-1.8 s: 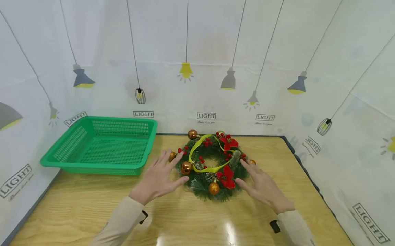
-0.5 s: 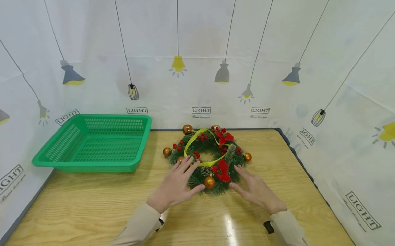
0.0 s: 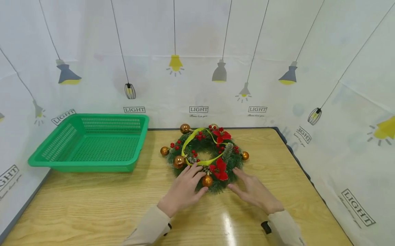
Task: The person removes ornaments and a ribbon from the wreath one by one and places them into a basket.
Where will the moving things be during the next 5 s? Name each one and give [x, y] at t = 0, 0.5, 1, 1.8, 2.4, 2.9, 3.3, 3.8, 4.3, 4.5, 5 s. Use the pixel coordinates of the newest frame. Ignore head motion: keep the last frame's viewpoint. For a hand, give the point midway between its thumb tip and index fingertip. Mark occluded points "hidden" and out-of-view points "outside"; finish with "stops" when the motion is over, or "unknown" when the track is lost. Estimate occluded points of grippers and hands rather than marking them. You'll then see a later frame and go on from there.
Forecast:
textured orange ball ornament: [207, 181] [207, 181] [205, 180] [201, 176] [197, 170] [188, 162] [180, 158] [163, 150] [146, 143] [144, 140] [134, 138]
left hand: [207, 178] [208, 178] [206, 177] [203, 173] [199, 168] [190, 160] [182, 156] [167, 149] [151, 143] [148, 140] [138, 137]

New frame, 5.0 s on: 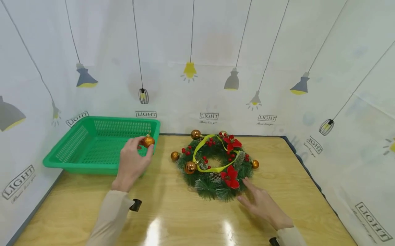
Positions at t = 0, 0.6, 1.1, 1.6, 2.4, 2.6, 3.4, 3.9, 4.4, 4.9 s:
textured orange ball ornament: [149, 141] [132, 136] [117, 132] [112, 134] hidden hidden [113, 164] stops
left hand: [152, 141] [137, 135] [122, 132] [117, 134] [127, 135] [134, 137] [161, 145] [178, 153] [188, 161] [193, 163]

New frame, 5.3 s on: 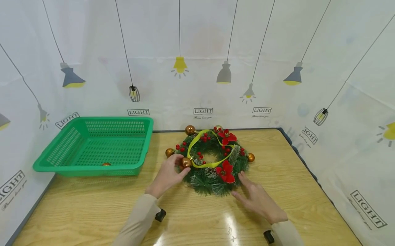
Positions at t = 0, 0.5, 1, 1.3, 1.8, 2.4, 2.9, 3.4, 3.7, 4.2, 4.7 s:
shiny copper ball ornament: [186, 163] [187, 156] [191, 152] [189, 151] [194, 149] [189, 144] [180, 143] [167, 144] [159, 145] [140, 145] [118, 145]
left hand: [189, 161] [189, 155] [193, 149] [193, 148] [197, 146] [191, 143] [185, 142] [173, 141] [167, 140] [151, 140] [133, 140]

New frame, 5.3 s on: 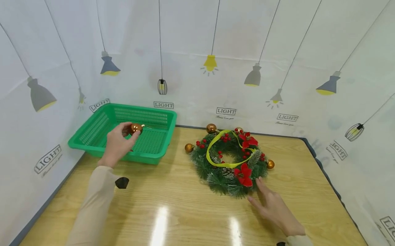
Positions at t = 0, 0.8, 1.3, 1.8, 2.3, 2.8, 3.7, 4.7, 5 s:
shiny copper ball ornament: [136, 128] [127, 128] [168, 133] stops
left hand: [140, 128] [129, 127] [135, 128] [147, 132] [175, 139] [191, 151] [206, 170] [207, 176] [207, 178]

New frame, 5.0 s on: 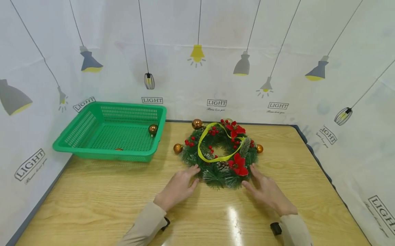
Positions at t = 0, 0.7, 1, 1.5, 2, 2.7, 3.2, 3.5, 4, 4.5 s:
textured orange ball ornament: [178, 148] [177, 153] [176, 155] [177, 160] [177, 167] [178, 168] hidden hidden hidden hidden
left hand: [201, 172] [203, 175] [205, 177] [208, 180] [211, 185] [200, 172] [194, 158] stops
right hand: [244, 170] [246, 166] [248, 163] [246, 163] [246, 163] [249, 162] [239, 179] stops

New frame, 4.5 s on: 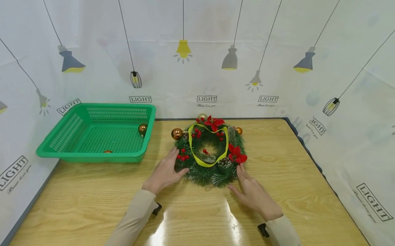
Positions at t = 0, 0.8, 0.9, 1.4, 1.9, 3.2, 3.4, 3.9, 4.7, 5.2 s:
textured orange ball ornament: hidden [177, 169] [177, 169] [180, 174] [182, 177] [186, 181] [186, 181] [186, 181] [186, 177] [183, 173]
left hand: [185, 157] [185, 158] [185, 159] [187, 163] [188, 166] [189, 171] [188, 172] [190, 179] [190, 175] [187, 171]
right hand: [232, 173] [235, 166] [236, 166] [237, 163] [238, 162] [240, 159] stops

